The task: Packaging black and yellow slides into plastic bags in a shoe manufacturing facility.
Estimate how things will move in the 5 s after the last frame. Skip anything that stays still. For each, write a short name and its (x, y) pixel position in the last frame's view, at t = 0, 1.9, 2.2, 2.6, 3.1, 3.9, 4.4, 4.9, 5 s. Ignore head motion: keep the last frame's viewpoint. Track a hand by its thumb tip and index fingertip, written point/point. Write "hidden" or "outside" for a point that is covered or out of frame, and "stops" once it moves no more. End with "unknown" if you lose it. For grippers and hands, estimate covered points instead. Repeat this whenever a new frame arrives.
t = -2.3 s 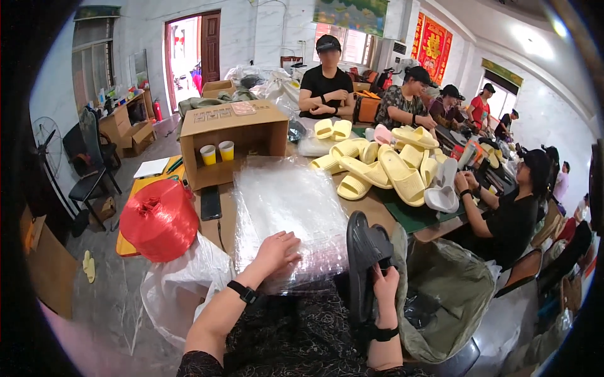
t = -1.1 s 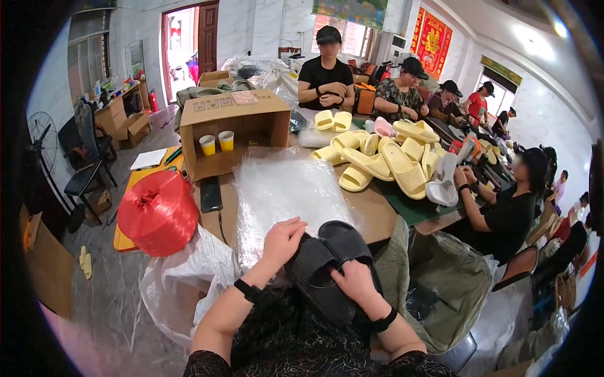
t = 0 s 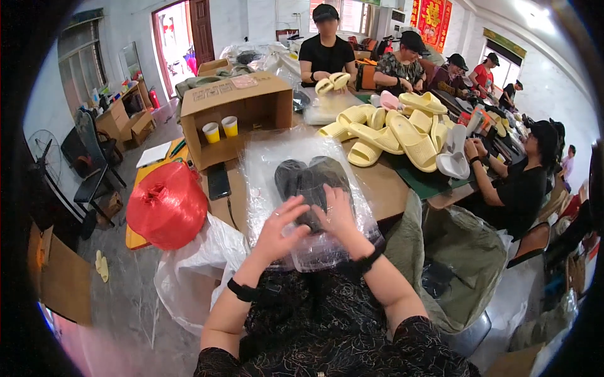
pair of black slides: (313, 193) (431, 277) (440, 275) stops
clear plastic bag: (307, 203) (432, 273) (441, 274) stops
stack of clear plastic bags: (297, 193) (297, 193) (297, 193) (311, 197) (299, 199) (304, 203) (311, 203) stops
left hand: (307, 227)/(309, 208) (291, 217)/(280, 199) (289, 219)/(277, 200) (282, 224)/(274, 201) (271, 204)/(251, 190) (274, 213)/(253, 200) (290, 222)/(288, 205) unknown
right hand: (315, 207)/(328, 186) (434, 272)/(439, 269) (436, 250)/(429, 250) (394, 196)/(395, 189) (338, 185)/(363, 177) (343, 204)/(344, 189) (363, 185)/(382, 169) (420, 146)/(421, 148) (414, 141)/(413, 146)

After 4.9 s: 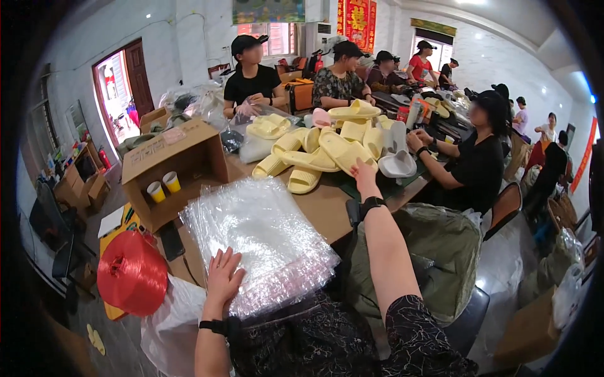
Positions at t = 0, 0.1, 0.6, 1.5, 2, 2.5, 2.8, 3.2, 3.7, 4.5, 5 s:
pair of yellow slides: (348, 150) (339, 148) (251, 181) (239, 216) (237, 209) (297, 232) (325, 243) (352, 255) (349, 260) (284, 314) (294, 284)
right hand: (357, 156)/(359, 157) (350, 153)/(350, 158) (292, 148)/(294, 149) (229, 222)/(248, 214) (244, 201)/(255, 204) (287, 227)/(296, 229) (308, 237)/(317, 242) (352, 260)/(354, 259) (367, 247)/(366, 245) (323, 305)/(315, 288) (295, 276)/(307, 276)

